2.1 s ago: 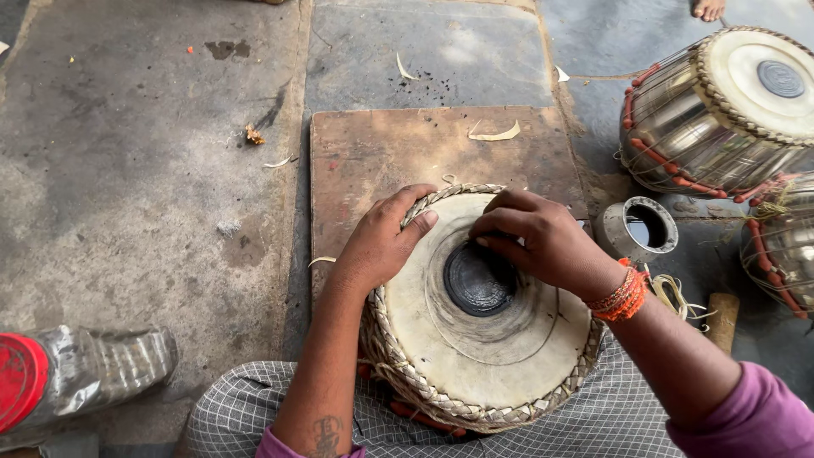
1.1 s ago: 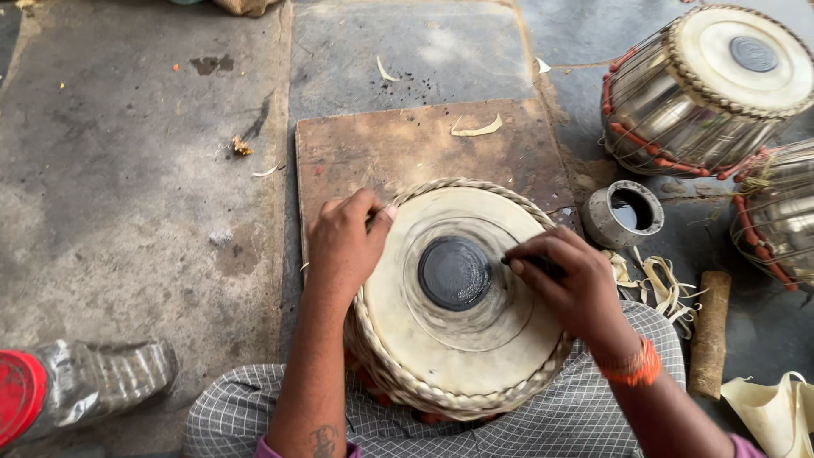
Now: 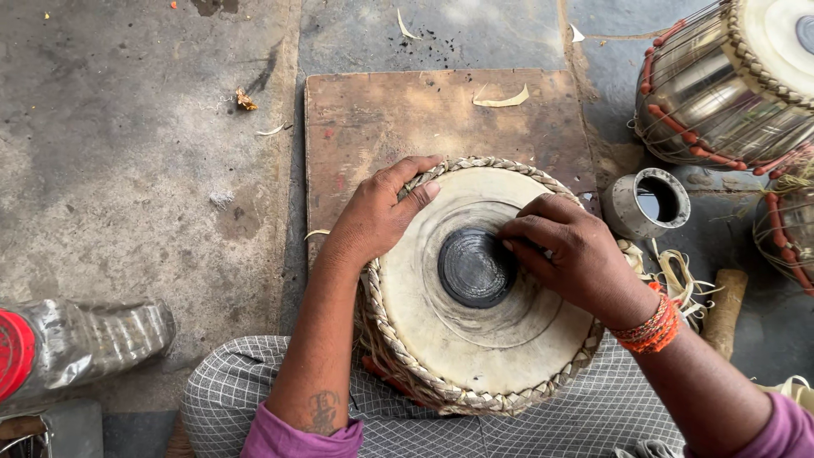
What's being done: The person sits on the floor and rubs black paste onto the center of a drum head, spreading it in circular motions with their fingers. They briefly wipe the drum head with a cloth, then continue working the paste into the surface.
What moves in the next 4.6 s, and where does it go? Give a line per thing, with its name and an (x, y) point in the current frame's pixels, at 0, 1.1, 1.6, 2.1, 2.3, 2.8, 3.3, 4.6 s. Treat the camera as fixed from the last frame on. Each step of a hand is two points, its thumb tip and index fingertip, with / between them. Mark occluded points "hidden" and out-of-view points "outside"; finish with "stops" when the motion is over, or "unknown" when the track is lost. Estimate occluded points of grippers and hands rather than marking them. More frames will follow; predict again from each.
small dark scraping tool: (529, 246) (524, 233) (526, 258) (553, 291) (565, 258) (506, 253) (541, 281) (558, 288)
left hand: (437, 186)/(436, 161) (444, 192)/(431, 155) (442, 196)/(433, 159) (435, 189)/(420, 156) (439, 188)/(426, 151) (446, 201)/(439, 164) (450, 202)/(441, 162) (442, 190)/(432, 162)
right hand: (509, 249)/(501, 232) (501, 240)/(496, 226) (511, 265)/(504, 244) (530, 290)/(531, 274) (540, 264)/(539, 250) (496, 264)/(483, 244) (529, 290)/(521, 266) (540, 289)/(536, 270)

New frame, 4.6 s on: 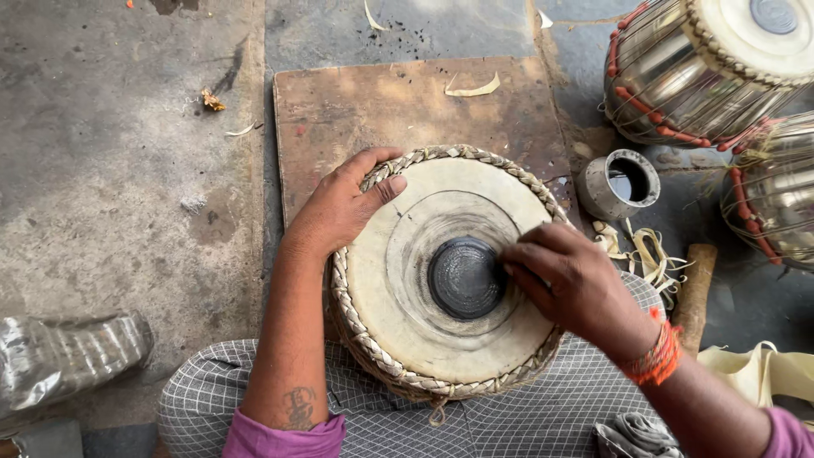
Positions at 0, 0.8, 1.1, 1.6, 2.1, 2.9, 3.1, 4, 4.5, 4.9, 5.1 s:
small dark scraping tool: (525, 270) (506, 218) (494, 235) (514, 243) (537, 297) (525, 232) (535, 254) (512, 215) (540, 232) (507, 196) (498, 207)
left hand: (406, 179)/(398, 153) (415, 183)/(405, 148) (416, 188)/(406, 150) (414, 189)/(405, 150) (409, 179)/(397, 145) (414, 187)/(405, 145) (414, 184)/(407, 144) (397, 172)/(394, 149) (378, 168)/(358, 149) (416, 175)/(410, 143) (418, 178)/(412, 144)
right hand: (508, 272)/(503, 254) (489, 227)/(482, 213) (487, 242)/(471, 223) (504, 250)/(493, 228) (514, 288)/(517, 274) (509, 235)/(503, 219) (516, 252)/(515, 236) (498, 217)/(493, 203) (519, 227)/(523, 214) (486, 206)/(484, 191) (485, 211)/(478, 197)

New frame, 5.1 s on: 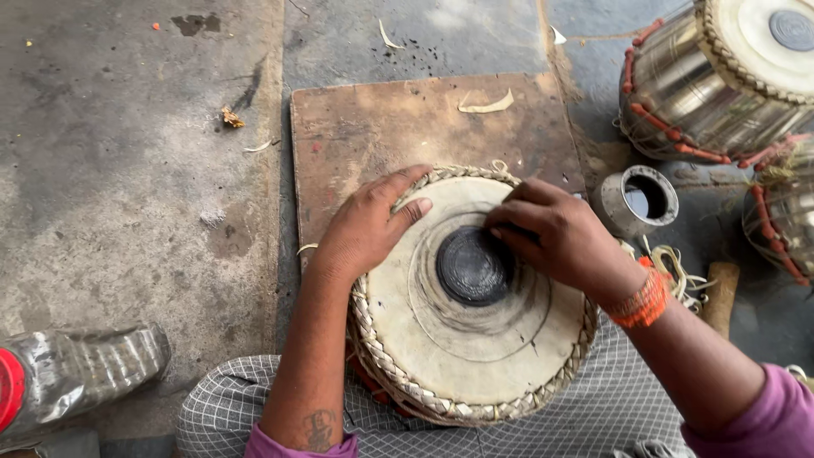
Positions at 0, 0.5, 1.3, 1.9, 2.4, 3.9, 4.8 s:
tabla drum with braided rim and black center: (472, 293) (459, 282) (476, 293) stops
small dark scraping tool: (511, 232) (544, 271) (495, 229) (535, 294) (531, 234) (495, 227) (532, 302)
left hand: (431, 201)/(425, 167) (415, 199)/(401, 162) (436, 201)/(427, 172) (434, 203)/(422, 172) (429, 193)/(409, 160) (437, 203)/(424, 171) (437, 204)/(423, 171)
right hand: (498, 235)/(491, 221) (526, 270)/(527, 258) (481, 237)/(472, 221) (512, 295)/(511, 279) (510, 243)/(506, 228) (480, 237)/(473, 223) (510, 304)/(508, 288)

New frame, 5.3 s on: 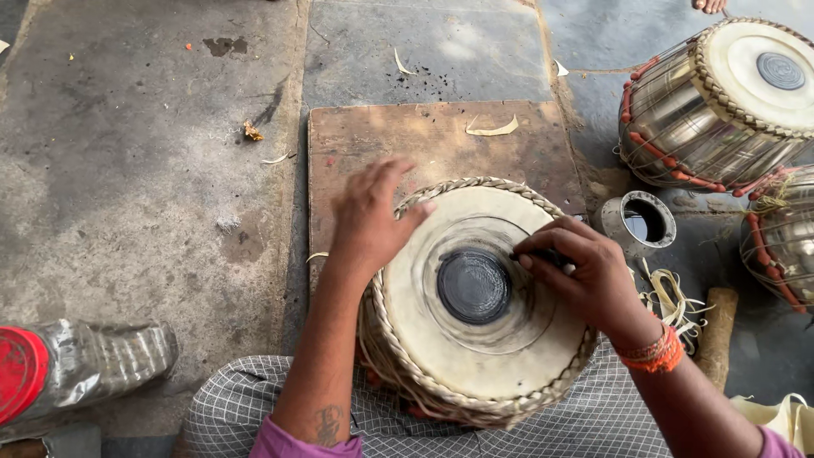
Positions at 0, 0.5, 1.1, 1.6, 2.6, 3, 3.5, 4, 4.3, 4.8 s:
small dark scraping tool: (543, 258) (492, 258) (539, 315) (549, 274) (539, 314) (519, 260) (522, 281) (520, 257) (509, 256) (552, 280)
left hand: (435, 205)/(407, 160) (451, 226)/(441, 187) (448, 224)/(432, 185) (446, 221)/(420, 167) (454, 229)/(436, 182) (451, 225)/(434, 180) (451, 232)/(434, 188) (452, 223)/(434, 180) (461, 222)/(445, 174) (432, 221)/(409, 185)
right hand: (524, 261)/(522, 248) (482, 267)/(469, 248) (517, 316)/(515, 301) (528, 280)/(525, 265) (520, 318)/(517, 299) (502, 268)/(499, 251) (508, 286)/(500, 268) (500, 265)/(495, 250) (501, 267)/(493, 250) (538, 287)/(537, 274)

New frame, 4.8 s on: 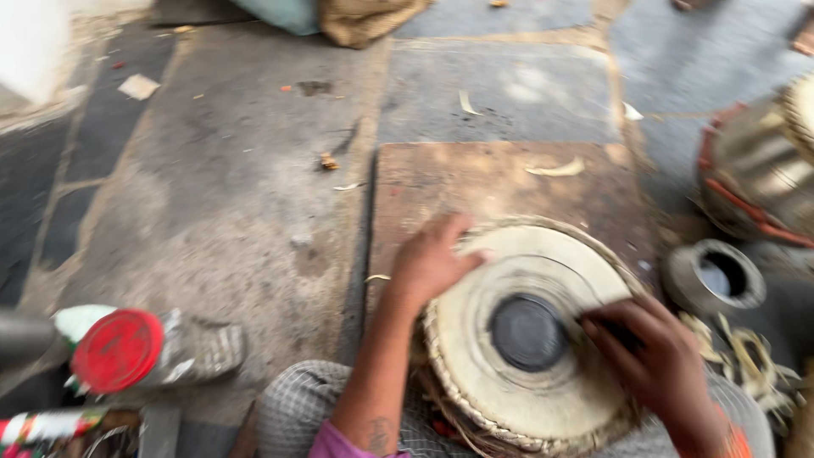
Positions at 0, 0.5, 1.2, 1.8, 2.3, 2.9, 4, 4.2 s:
small dark scraping tool: (613, 329) (559, 308) (613, 341) (575, 323) (588, 314) (602, 350) (598, 346) (610, 341)
left hand: (490, 259)/(469, 222) (504, 264)/(495, 222) (505, 264)/(496, 221) (509, 268)/(501, 225) (511, 263)/(500, 219) (510, 265)/(502, 222) (508, 264)/(500, 220) (503, 254)/(489, 218)
right hand: (598, 335)/(597, 322) (543, 312)/(536, 296) (589, 349)/(588, 331) (566, 335)/(554, 310) (569, 322)/(564, 308) (583, 352)/(577, 334) (579, 345)/(574, 328) (586, 338)/(588, 323)

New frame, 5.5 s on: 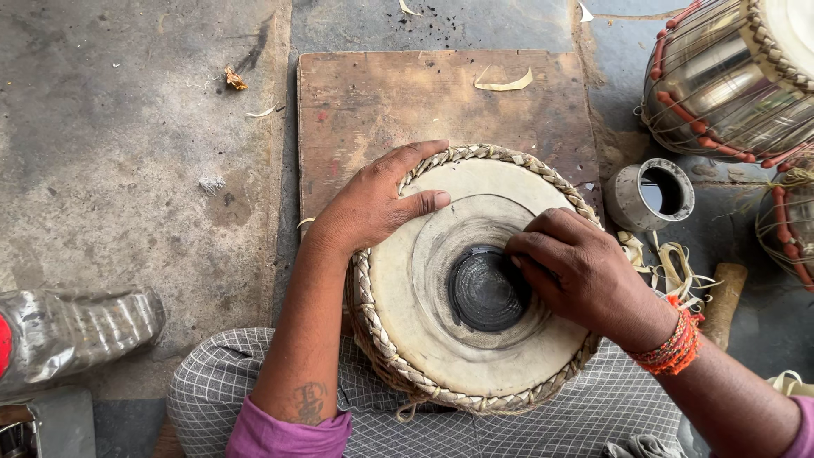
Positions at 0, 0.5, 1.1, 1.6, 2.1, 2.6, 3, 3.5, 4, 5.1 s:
small dark scraping tool: (530, 261) (563, 295) (520, 245) (549, 267) (574, 244) (550, 252) (565, 308) (552, 231) (566, 287) (566, 287)
left hand: (450, 201)/(443, 145) (448, 191)/(429, 138) (450, 202)/(442, 144) (445, 204)/(437, 145) (440, 189)/(403, 142) (451, 196)/(444, 147) (449, 186)/(431, 145) (446, 184)/(435, 137) (435, 169)/(437, 143) (424, 165)/(421, 142)
right hand: (516, 269)/(508, 248) (538, 287)/(545, 277) (508, 253)/(499, 233) (531, 272)/(527, 252) (550, 239)/(552, 224) (533, 258)/(527, 236) (542, 304)/(543, 290) (530, 234)/(528, 218) (545, 282)/(546, 268) (539, 278)/(543, 268)

